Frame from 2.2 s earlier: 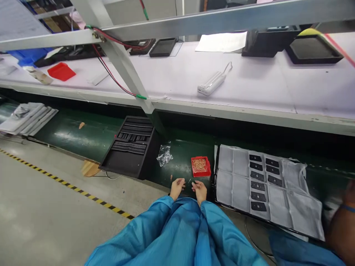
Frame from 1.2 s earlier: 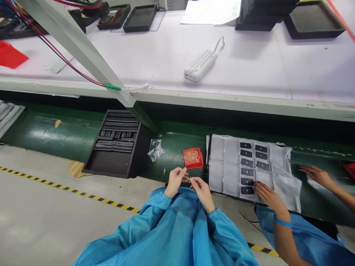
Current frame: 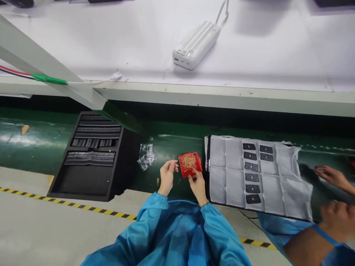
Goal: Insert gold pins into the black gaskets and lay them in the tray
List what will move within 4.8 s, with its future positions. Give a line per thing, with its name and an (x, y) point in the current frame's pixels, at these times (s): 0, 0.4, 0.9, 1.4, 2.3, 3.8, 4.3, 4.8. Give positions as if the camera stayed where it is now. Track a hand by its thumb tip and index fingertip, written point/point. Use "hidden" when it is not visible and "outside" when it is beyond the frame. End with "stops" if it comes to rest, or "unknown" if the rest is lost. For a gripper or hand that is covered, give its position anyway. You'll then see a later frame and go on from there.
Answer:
black gasket: (252, 177) (252, 177) (255, 176) (251, 181) (234, 185) (231, 188) (241, 197) (262, 231)
left hand: (174, 162)/(178, 164) (186, 171)/(188, 167) (253, 177)/(254, 175) (250, 182)/(248, 178) (234, 181)/(234, 185) (228, 183)/(227, 189) (236, 195)/(239, 199) (254, 233)/(257, 235)
right hand: (188, 173)/(189, 172) (193, 173)/(192, 177) (243, 223)/(237, 225) (265, 195)/(262, 197) (239, 182)/(236, 185) (236, 191)/(236, 185) (246, 200)/(254, 199) unknown

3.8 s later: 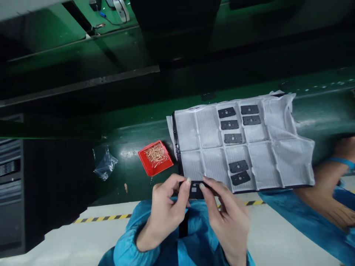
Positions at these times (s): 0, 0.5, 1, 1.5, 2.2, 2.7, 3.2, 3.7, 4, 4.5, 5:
black gasket: (194, 189) (198, 215) hidden hidden hidden outside (119, 262) (137, 213) (124, 237) hidden hidden
left hand: (189, 182)/(190, 191) (189, 213)/(193, 221) unknown
right hand: (204, 190)/(201, 183) (212, 210)/(220, 213) unknown

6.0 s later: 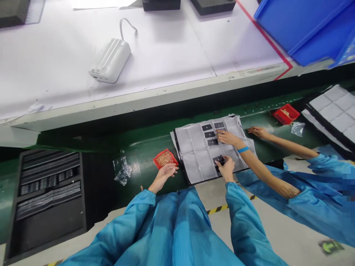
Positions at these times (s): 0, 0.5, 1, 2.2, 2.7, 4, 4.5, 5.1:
black gasket: (219, 160) (220, 163) (205, 165) (180, 186) (181, 187) (179, 200) (172, 247) (173, 253)
left hand: (176, 169)/(176, 166) (184, 175)/(183, 173) (189, 177)/(187, 168) (186, 188)/(186, 183) (180, 184)/(184, 187) (171, 203)/(177, 201) outside outside
right hand: (220, 156)/(224, 155) (222, 157)/(225, 157) (210, 159)/(213, 159) (184, 184)/(187, 184) (185, 186)/(187, 187) (188, 196)/(185, 202) (184, 253)/(189, 253) (187, 253)/outside

